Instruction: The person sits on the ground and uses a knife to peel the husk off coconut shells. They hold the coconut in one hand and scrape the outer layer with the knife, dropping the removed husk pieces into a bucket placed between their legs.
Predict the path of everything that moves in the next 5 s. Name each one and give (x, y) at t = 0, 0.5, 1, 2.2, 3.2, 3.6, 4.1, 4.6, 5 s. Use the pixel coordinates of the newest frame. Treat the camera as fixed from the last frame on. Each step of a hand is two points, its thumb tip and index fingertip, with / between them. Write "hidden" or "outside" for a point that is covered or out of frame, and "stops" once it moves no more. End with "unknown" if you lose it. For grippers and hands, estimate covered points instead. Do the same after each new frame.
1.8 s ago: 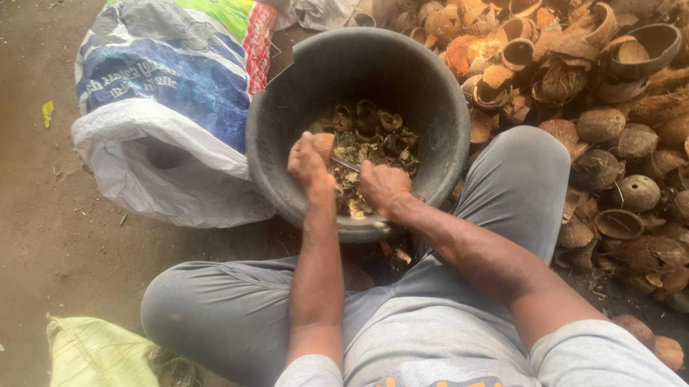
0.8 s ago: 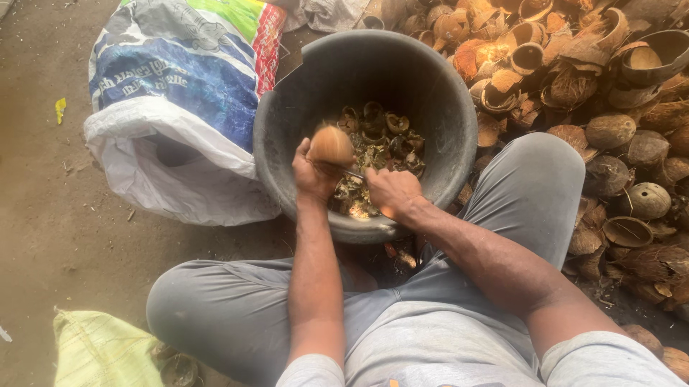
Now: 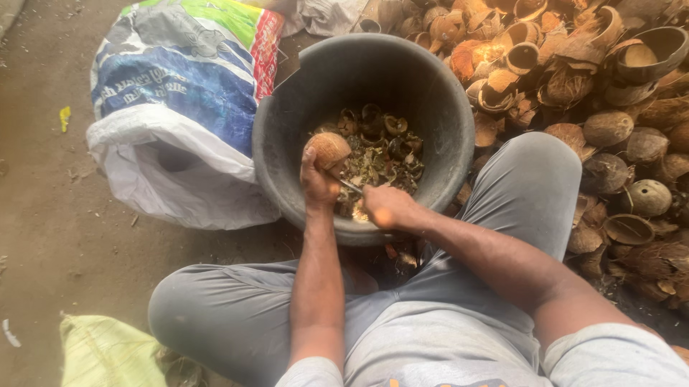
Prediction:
knife: (353, 188) (360, 173) (361, 158) (361, 179) (353, 164) (359, 179) (360, 173) (373, 159) (368, 148)
smooth light brown coconut shell: (327, 152) (324, 141) (323, 144) (324, 149) (333, 142) (329, 148) (331, 150) (321, 142) (312, 140)
left hand: (310, 146)/(321, 133) (310, 137)/(310, 129) (307, 142)/(312, 141) (311, 148)/(312, 137) (311, 144)/(320, 132) (329, 147)/(320, 132) (332, 149)/(320, 134) (344, 144)/(308, 124) (310, 129)/(283, 124)
right hand: (360, 202)/(374, 209) (377, 181)/(381, 184) (384, 169)/(388, 175) (383, 203)/(376, 194) (374, 170)/(378, 175) (377, 194)/(378, 196) (379, 188)/(381, 194) (387, 175)/(391, 172) (374, 164)/(380, 167)

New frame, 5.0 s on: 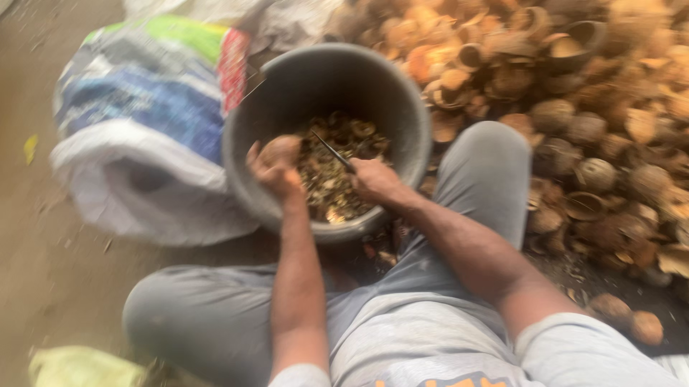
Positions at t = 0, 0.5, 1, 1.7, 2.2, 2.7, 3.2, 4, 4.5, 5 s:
knife: (338, 157) (338, 150) (343, 163) (363, 171) (364, 186) (345, 181) (314, 159) (318, 146) stops
smooth light brown coconut shell: (282, 153) (601, 12) hidden hidden hidden hidden hidden hidden hidden hidden
fibrous dark coconut shell: hidden hidden hidden hidden hidden (187, 224) (225, 123) (287, 147) (287, 145) (295, 149)
left hand: (279, 142)/(253, 139) (422, 43)/(417, 32) (59, 198)/(62, 194) (212, 211)/(206, 209) (235, 171)/(228, 169) (158, 235)/(179, 212) (190, 107)/(211, 104) (261, 138)/(277, 135) (266, 136)/(277, 133) (279, 137)/(289, 137)
right hand: (344, 172)/(351, 174) (349, 177)/(352, 175) (344, 187)/(350, 176) (363, 188)/(374, 183) (364, 198)/(379, 190) (348, 196)/(355, 188) (332, 177)/(331, 169) (345, 156)/(329, 141) (352, 156)/(333, 140) (348, 156)/(336, 147)

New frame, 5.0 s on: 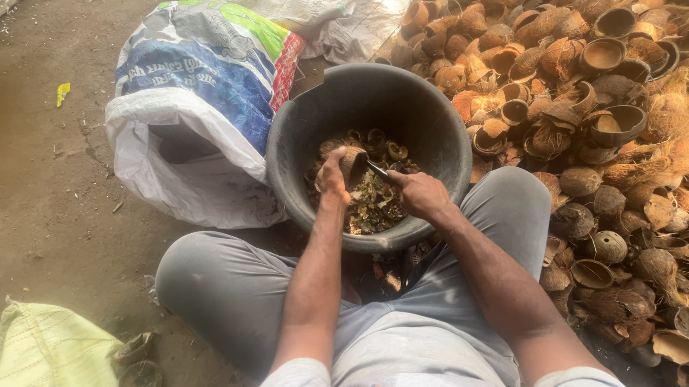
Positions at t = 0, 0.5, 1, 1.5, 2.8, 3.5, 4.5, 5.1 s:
knife: (379, 171) (370, 182) (365, 190) (369, 192) (358, 208) (362, 204) (370, 198) (355, 208)
fibrous dark coconut shell: (352, 166) (355, 172) (339, 164) (344, 170) (349, 173) (348, 171) (355, 174) (352, 180)
left hand: (343, 151)/(349, 153) (338, 151)/(354, 154) (320, 147)/(336, 143) (319, 151)/(344, 149) (341, 157)/(351, 155) (342, 151)/(349, 153) (348, 148)/(358, 153) (351, 160)/(341, 166)
right hand: (402, 185)/(390, 174) (400, 194)/(376, 176) (390, 206)/(378, 191) (379, 206)/(368, 191) (373, 222)/(358, 206) (384, 225)/(368, 205) (382, 212)/(366, 188) (377, 225)/(367, 203)

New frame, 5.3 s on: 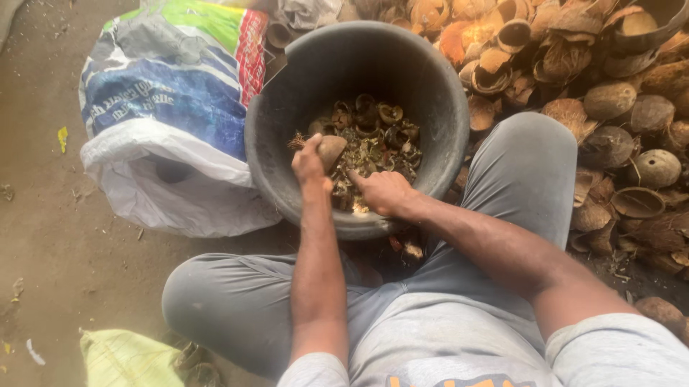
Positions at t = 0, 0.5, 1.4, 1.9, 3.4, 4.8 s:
fibrous dark coconut shell: (331, 152) (315, 147) (313, 147) (317, 144) (328, 142) (327, 151)
left hand: (318, 136)/(316, 141) (292, 140)/(304, 128) (293, 131)/(308, 129) (296, 133)/(304, 140) (302, 130)/(315, 127) (302, 139)/(322, 128)
right hand: (370, 189)/(351, 167) (364, 198)/(350, 180) (359, 190)/(353, 179) (353, 182)/(349, 166) (364, 189)/(356, 174) (373, 193)/(358, 178)

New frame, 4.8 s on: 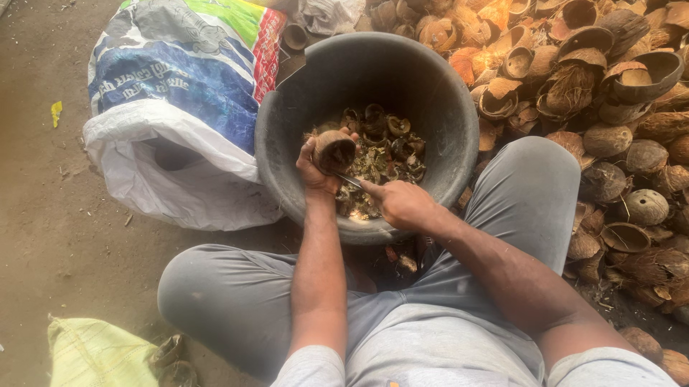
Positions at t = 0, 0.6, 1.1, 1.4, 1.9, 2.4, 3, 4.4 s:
knife: (353, 183) (351, 174) (347, 181) (349, 188) (354, 184) (351, 177) (355, 181) (359, 168)
left hand: (311, 139)/(331, 129) (320, 135)/(338, 132) (296, 132)/(326, 124) (306, 136)/(334, 130) (313, 139)/(328, 136) (315, 139)/(332, 131) (320, 141)/(333, 133) (304, 135)/(321, 125)
right hand: (377, 199)/(362, 182) (361, 190)/(353, 167) (365, 200)/(357, 177) (359, 204)/(351, 183) (352, 192)/(348, 183) (377, 189)/(359, 172) (373, 201)/(365, 177) (384, 187)/(368, 172)

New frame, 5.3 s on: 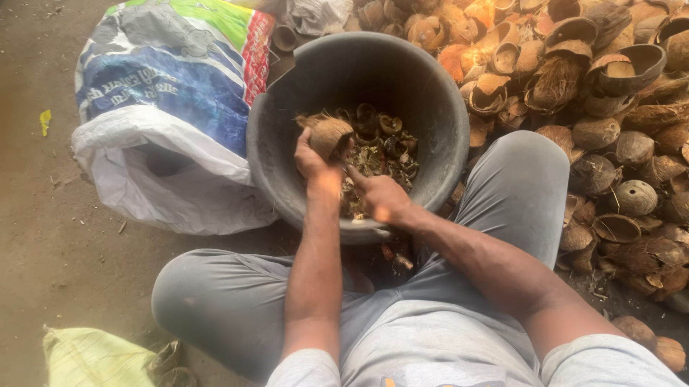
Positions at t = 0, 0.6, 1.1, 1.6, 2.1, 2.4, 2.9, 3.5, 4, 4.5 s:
knife: (346, 164) (360, 164) (352, 167) (355, 165) (344, 163) (354, 166) (349, 175) (354, 169) (350, 171) (356, 157)
right hand: (366, 191)/(348, 162) (385, 184)/(365, 161) (363, 188)/(353, 160) (381, 186)/(360, 162) (355, 183)/(348, 161) (359, 179)/(353, 156) (368, 190)/(356, 174) (359, 185)/(354, 164) (358, 192)/(354, 170) (370, 176)/(365, 158)

